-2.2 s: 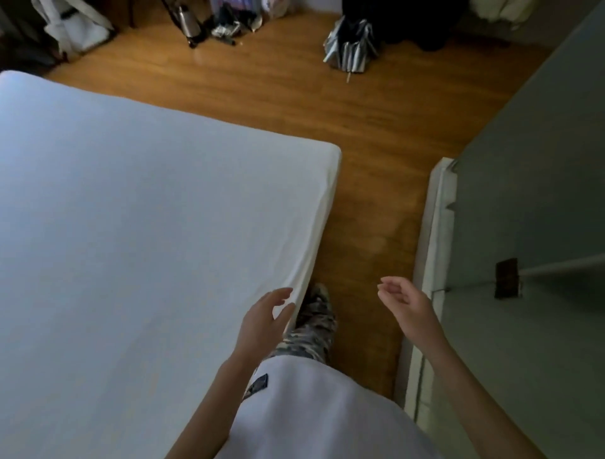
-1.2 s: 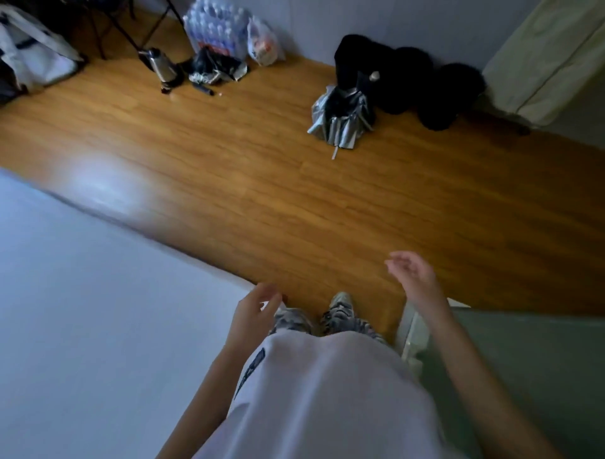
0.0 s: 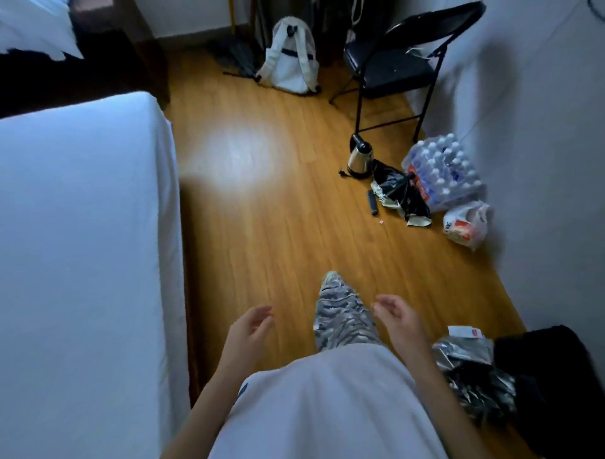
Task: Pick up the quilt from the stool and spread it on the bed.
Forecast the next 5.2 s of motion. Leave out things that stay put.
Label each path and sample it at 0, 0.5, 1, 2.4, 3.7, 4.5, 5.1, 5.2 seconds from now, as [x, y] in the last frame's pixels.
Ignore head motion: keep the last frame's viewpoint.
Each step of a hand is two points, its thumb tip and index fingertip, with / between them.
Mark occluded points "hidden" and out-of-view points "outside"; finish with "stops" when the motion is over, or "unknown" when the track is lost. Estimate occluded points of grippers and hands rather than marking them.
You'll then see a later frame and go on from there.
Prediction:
white quilt: [33, 24] [33, 24] [33, 24] [33, 24] outside outside outside outside
left hand: [272, 316]/[275, 307] [229, 142]/[230, 135] [143, 2]/[144, 1] outside outside outside outside outside
right hand: [373, 307]/[371, 301] [313, 73]/[310, 74] outside outside outside outside outside outside

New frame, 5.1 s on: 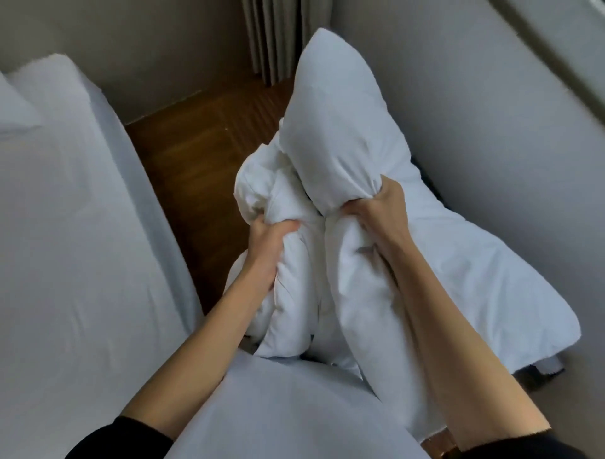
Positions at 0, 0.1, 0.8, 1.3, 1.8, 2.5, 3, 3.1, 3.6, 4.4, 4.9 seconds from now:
white quilt: [364, 256] [341, 257] outside outside outside outside outside outside outside outside outside
left hand: [300, 223]/[294, 210] [275, 226]/[267, 213] outside outside outside outside outside outside outside [15, 444]/[29, 454] outside
right hand: [346, 207]/[370, 201] [324, 207]/[348, 198] outside outside outside outside outside outside outside outside outside

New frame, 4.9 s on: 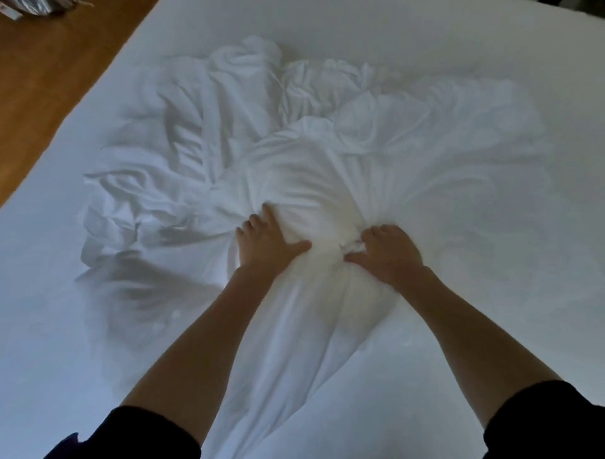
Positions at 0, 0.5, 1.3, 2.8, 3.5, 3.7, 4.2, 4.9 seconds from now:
white quilt: [312, 208] [325, 274] [319, 295] outside [424, 225] [424, 225] [424, 225] [391, 314]
left hand: [307, 242]/[262, 210] [308, 340]/[289, 315] [251, 307]/[188, 300] unknown
right hand: [344, 256]/[368, 242] [364, 388]/[389, 400] [361, 321]/[407, 266] outside outside outside outside/[308, 421] outside

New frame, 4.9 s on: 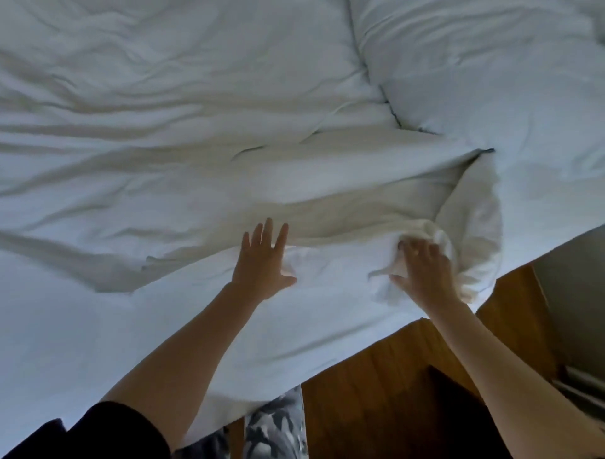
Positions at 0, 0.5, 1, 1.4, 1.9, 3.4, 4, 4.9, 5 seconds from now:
white quilt: [317, 151] [300, 182] [176, 270] [113, 312] [113, 312] [110, 316] [175, 232] stops
left hand: [294, 274]/[284, 220] [250, 293]/[262, 285] outside/[3, 364] outside outside outside outside outside outside
right hand: [396, 286]/[405, 252] [380, 277]/[387, 274] outside outside outside outside outside outside outside

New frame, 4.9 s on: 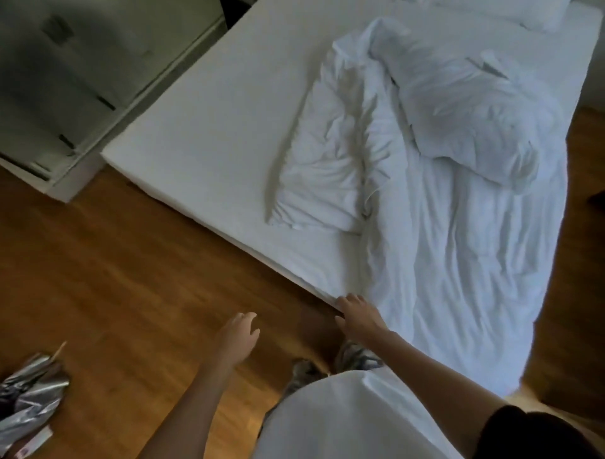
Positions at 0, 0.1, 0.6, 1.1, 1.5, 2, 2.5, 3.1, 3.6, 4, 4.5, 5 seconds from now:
white quilt: [425, 189] [425, 189] [425, 189] [391, 201] [381, 196] [333, 150] [402, 192] [353, 195] [346, 183] [341, 171] [310, 166] [274, 131]
left hand: [257, 327]/[253, 310] [249, 306]/[246, 292] [236, 222]/[237, 223] [295, 188]/[277, 179] [285, 171]/[284, 169] [206, 107]/[205, 110] [313, 170]/[322, 169] [209, 150]/[205, 136] [273, 205]/[280, 180] [229, 178]/[238, 163] [219, 183]/[226, 170] [177, 138]/[181, 141]
right hand: [335, 313]/[336, 302] [328, 298]/[330, 291] [304, 220]/[308, 217] [288, 202]/[309, 185] [295, 195]/[297, 188] [213, 132]/[216, 132] [312, 197]/[310, 205] [302, 207]/[324, 216] [281, 191]/[281, 195] [260, 173]/[263, 180] [234, 161]/[239, 168] [182, 124]/[182, 126]

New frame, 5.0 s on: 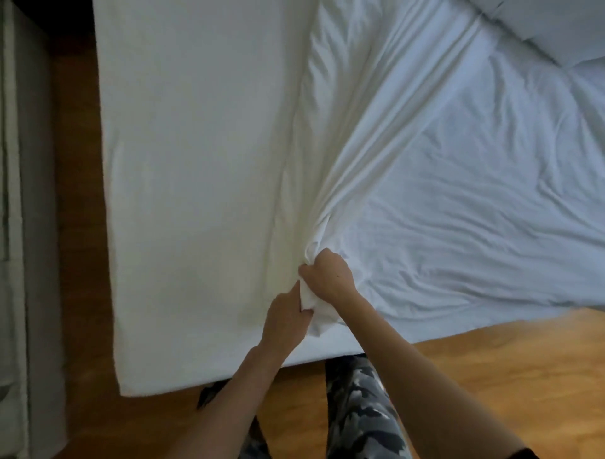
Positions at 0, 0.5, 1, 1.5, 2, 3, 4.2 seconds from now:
white quilt: [435, 166] [286, 216] [286, 242] [256, 262] [251, 295] [396, 204] [396, 204]
left hand: [310, 295]/[313, 293] [78, 362]/[83, 348] [175, 276]/[133, 262] [145, 287]/[140, 295] [85, 356]/[83, 363] [185, 432]/[193, 390] outside
right hand: [304, 268]/[313, 274] [53, 353]/[103, 321] [266, 314]/[284, 272] [256, 297]/[276, 296] [220, 376]/[244, 377] outside outside

